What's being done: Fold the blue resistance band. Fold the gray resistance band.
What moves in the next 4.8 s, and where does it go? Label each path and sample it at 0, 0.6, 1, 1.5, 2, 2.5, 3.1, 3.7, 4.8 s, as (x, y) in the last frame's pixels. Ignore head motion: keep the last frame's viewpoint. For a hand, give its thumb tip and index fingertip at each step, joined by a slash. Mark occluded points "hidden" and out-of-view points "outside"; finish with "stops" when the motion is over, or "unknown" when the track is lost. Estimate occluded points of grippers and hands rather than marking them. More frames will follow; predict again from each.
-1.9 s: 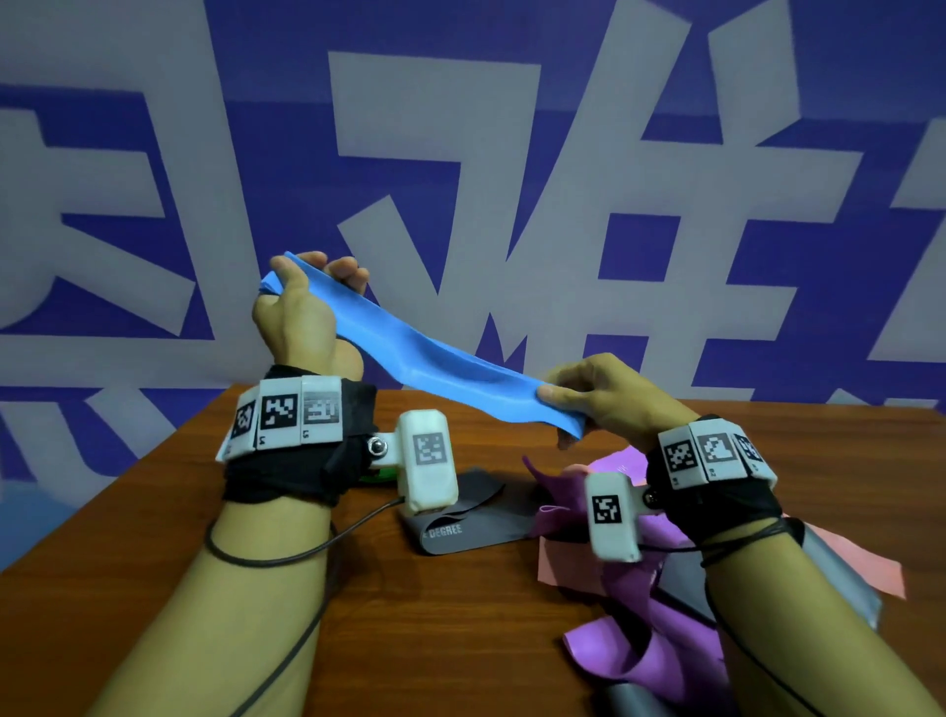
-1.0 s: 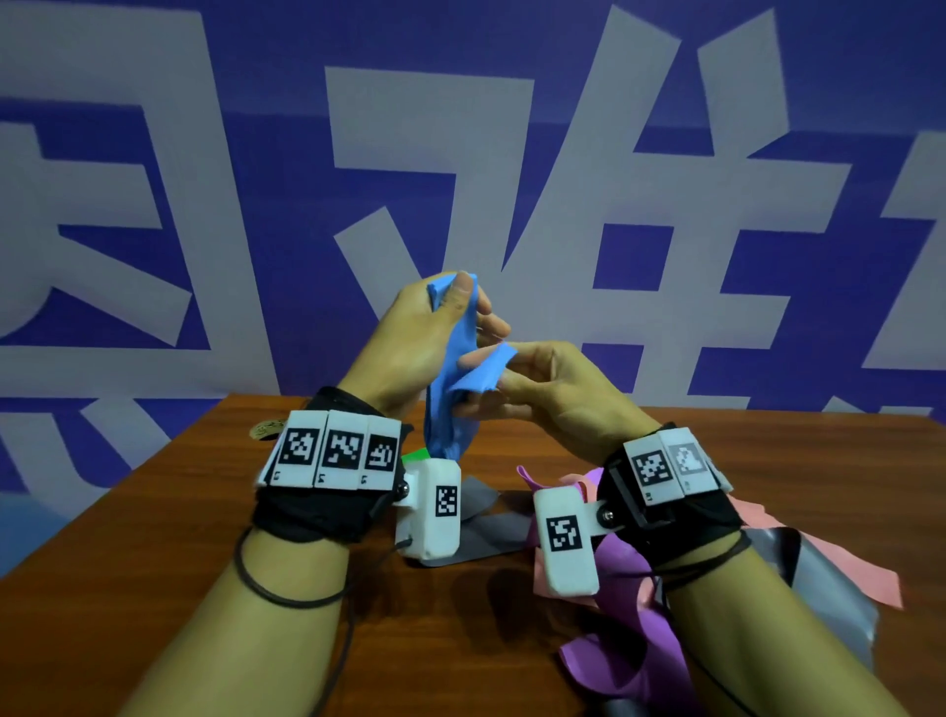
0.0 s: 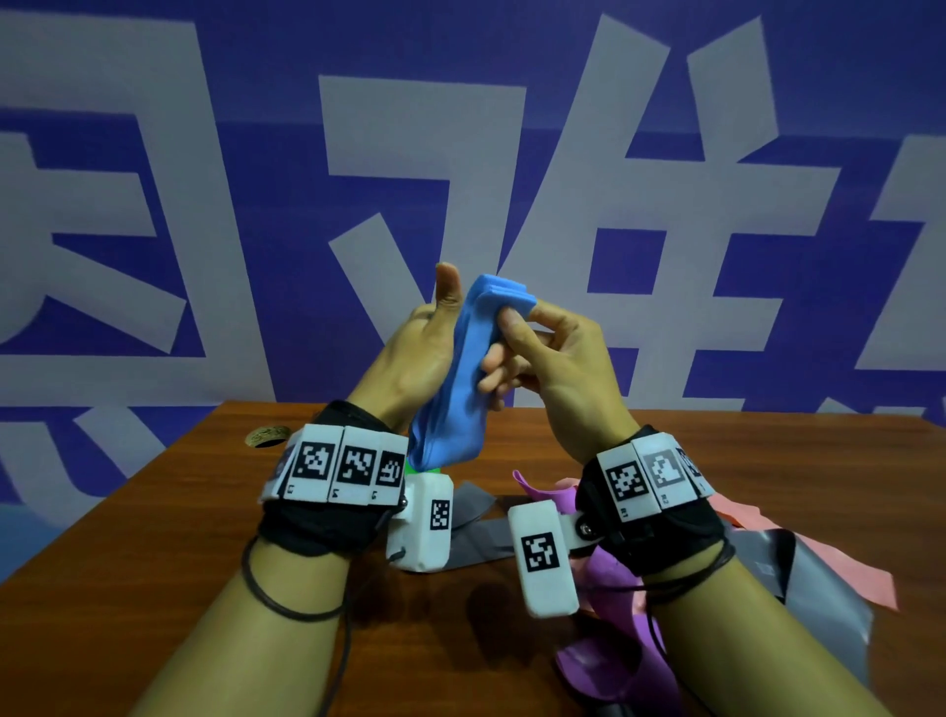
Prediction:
blue resistance band: (464, 377) (481, 364) (450, 332) (454, 339) (448, 406) (300, 502) (330, 536) (323, 555) (298, 542)
gray resistance band: (476, 532) (476, 532) (476, 532) (476, 532) (476, 532) (476, 532) hidden hidden (578, 493)
left hand: (452, 265)/(498, 358) (539, 371)/(519, 387) (464, 280)/(485, 315) (451, 287)/(479, 301) (430, 368)/(435, 349) (279, 467)/(296, 458) (324, 515)/(324, 491) (360, 532)/(364, 524) (533, 451)/(533, 428)
right hand: (506, 310)/(483, 316) (506, 315)/(489, 312) (481, 324)/(459, 316) (472, 352)/(487, 388) (470, 406)/(495, 436) (364, 467)/(364, 469) (398, 506)/(407, 479) (373, 508)/(414, 468) (556, 417)/(559, 419)

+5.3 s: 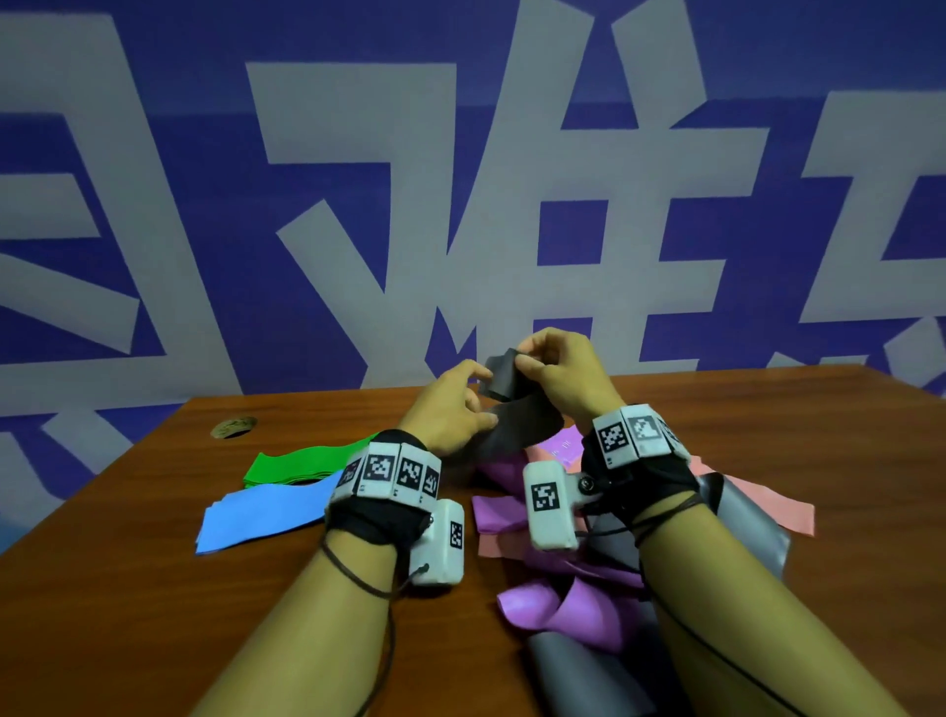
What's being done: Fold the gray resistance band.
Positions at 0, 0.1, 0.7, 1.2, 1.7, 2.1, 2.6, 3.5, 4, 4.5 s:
gray resistance band: (514, 417) (509, 415) (486, 407) (484, 404) (487, 389) (462, 376) (450, 373) (430, 369) (423, 338) (396, 332)
left hand: (495, 416)/(492, 376) (495, 417)/(498, 370) (486, 389)/(484, 367) (477, 378)/(475, 348) (484, 331)/(483, 335) (488, 288)/(499, 286) (495, 272)/(519, 287) (458, 244)/(502, 281) (419, 233)/(467, 267) (362, 221)/(414, 247)
right hand: (518, 359)/(518, 358) (518, 362)/(520, 356) (506, 395)/(512, 396) (484, 391)/(499, 391) (473, 357)/(485, 375) (472, 318)/(445, 310) (461, 313)/(437, 329) (453, 326)/(434, 369) (449, 333)/(449, 378) (437, 358)/(435, 402)

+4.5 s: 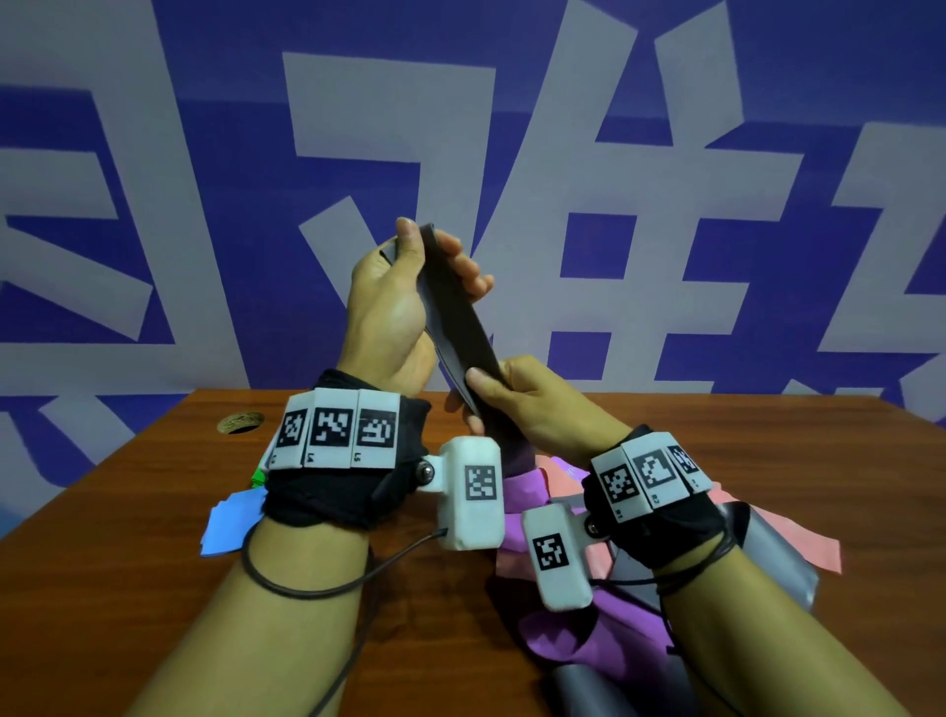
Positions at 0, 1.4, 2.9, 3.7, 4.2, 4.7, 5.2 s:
gray resistance band: (466, 343) (412, 336) (632, 428) (611, 411) (568, 374) (532, 316) (469, 325)
gray resistance band: (779, 557) (779, 557) hidden (637, 541) (636, 450) (581, 413) (532, 428)
left hand: (404, 221)/(457, 251) (263, 226)/(314, 234) (625, 429)/(629, 467) (607, 408)/(609, 448) (570, 366)/(574, 406) (539, 303)/(546, 346) (471, 315)/(488, 350)
right hand: (469, 367)/(464, 413) (507, 411)/(509, 421) (650, 534)/(644, 521) (627, 508)/(633, 498) (592, 384)/(605, 390) (546, 360)/(554, 371) (487, 342)/(488, 386)

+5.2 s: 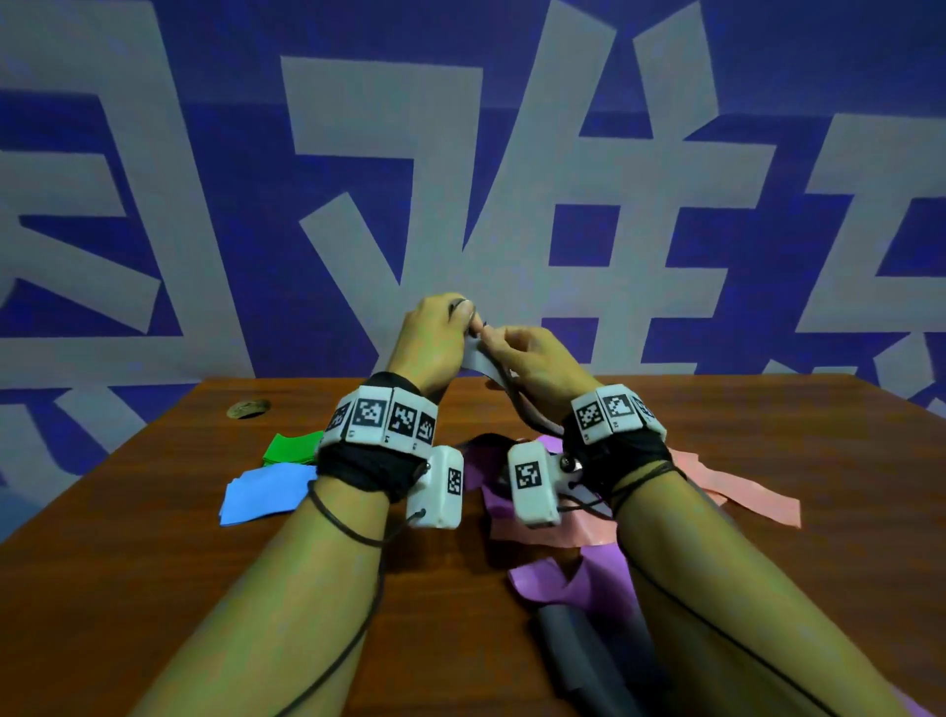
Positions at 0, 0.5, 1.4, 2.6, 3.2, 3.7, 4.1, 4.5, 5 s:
gray resistance band: (461, 310) (446, 380) (453, 375) (470, 383) (467, 382) (472, 383) (463, 383) (465, 374) (460, 374)
gray resistance band: (517, 399) (509, 386) (493, 384) (510, 390) (507, 392) (502, 390) (497, 382) (503, 384) (491, 388)
left hand: (463, 301)/(478, 333) (472, 298)/(477, 301) (482, 289)/(480, 288) (494, 289)/(492, 290) (478, 277)/(487, 274) (481, 277)/(486, 281) (476, 281)/(478, 283) (496, 277)/(495, 283) (469, 245)/(492, 274)
right hand: (478, 326)/(480, 366) (483, 322)/(483, 331) (491, 302)/(488, 301) (503, 285)/(509, 294) (508, 284)/(505, 283) (512, 284)/(502, 283) (504, 283)/(500, 287) (504, 277)/(500, 285) (466, 304)/(447, 308)

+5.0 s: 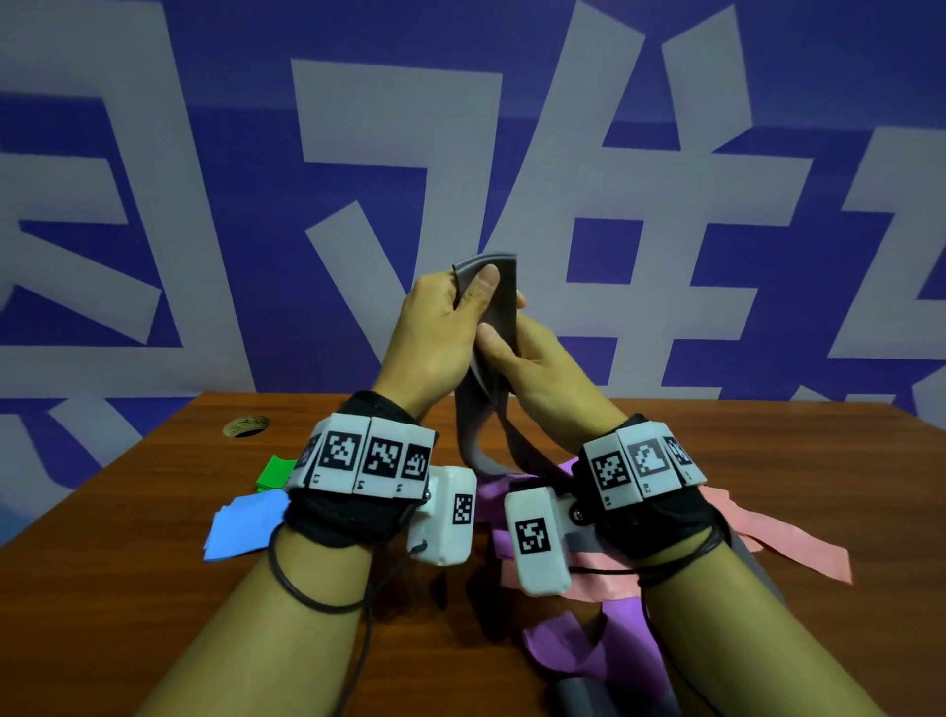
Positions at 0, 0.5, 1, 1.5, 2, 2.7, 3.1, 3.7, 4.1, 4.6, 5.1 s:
gray resistance band: (471, 402) (504, 384) (493, 399) (477, 383) (487, 432) (479, 426) (480, 433) (485, 415) (475, 409) (452, 366) (435, 358)
gray resistance band: (507, 421) (521, 390) (505, 406) (483, 388) (492, 432) (484, 429) (484, 433) (488, 419) (480, 414) (452, 366) (438, 362)
left hand: (485, 260)/(510, 292) (522, 187)/(552, 234) (524, 144)/(544, 203) (509, 163)/(548, 216) (498, 274)/(533, 306) (491, 285)/(525, 325) (500, 283)/(529, 335) (449, 254)/(490, 287) (423, 248)/(463, 275) (391, 244)/(433, 265) (362, 249)/(403, 261)
right hand: (481, 325)/(459, 328) (505, 272)/(476, 297) (495, 231)/(457, 265) (476, 257)/(454, 247) (487, 314)/(456, 337) (474, 328)/(447, 356) (475, 329)/(461, 372) (462, 348)/(444, 391) (454, 361)/(442, 408) (454, 372)/(458, 417) (452, 381)/(458, 424)

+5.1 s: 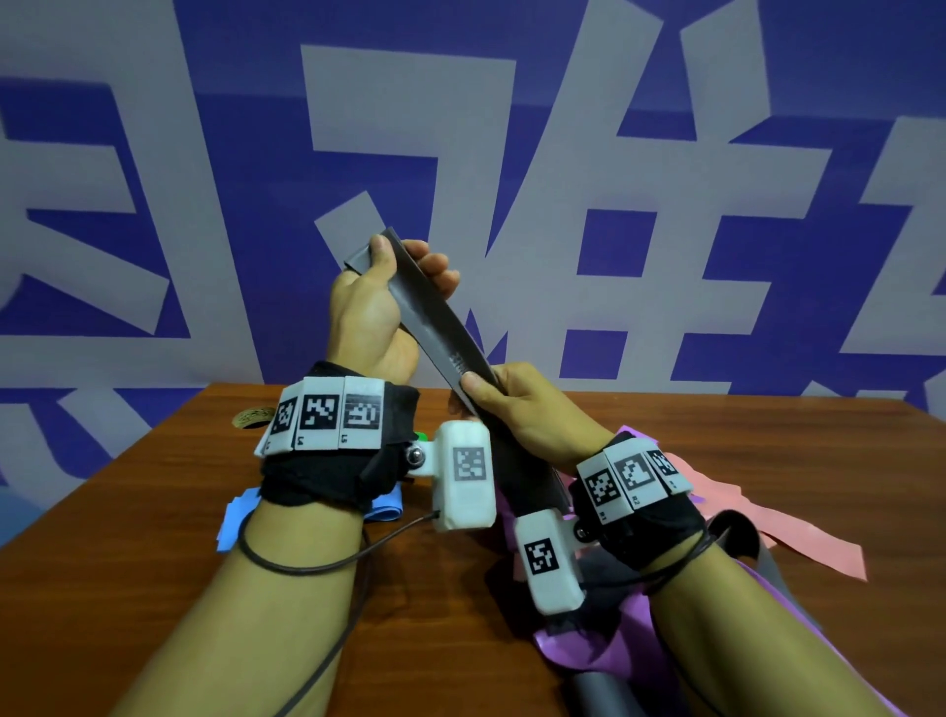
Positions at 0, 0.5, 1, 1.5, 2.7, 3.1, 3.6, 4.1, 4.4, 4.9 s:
gray resistance band: (451, 350) (439, 347) (439, 347) (419, 340) (414, 339) (436, 379) (490, 401) (517, 444) (508, 446) (471, 403)
gray resistance band: (454, 355) (440, 350) (440, 351) (420, 343) (414, 339) (436, 379) (490, 401) (517, 444) (508, 446) (471, 403)
gray resistance band: (603, 579) (603, 579) (603, 579) (603, 579) (603, 579) (603, 579) (603, 579) (570, 637) (575, 641) (582, 411)
left hand: (377, 239)/(418, 252) (350, 239)/(388, 247) (338, 239)/(376, 245) (303, 235)/(342, 241) (276, 246)/(321, 249) (348, 227)/(397, 253) (527, 280)/(539, 333) (555, 361)/(556, 418) (547, 351)/(549, 404) (459, 265)/(465, 274)
right hand: (467, 374)/(474, 417) (467, 384)/(483, 423) (481, 388)/(496, 431) (483, 394)/(502, 435) (532, 386)/(536, 403) (531, 353)/(518, 358) (527, 470)/(536, 474) (543, 593)/(524, 562) (538, 586)/(531, 559) (518, 344)/(521, 332)

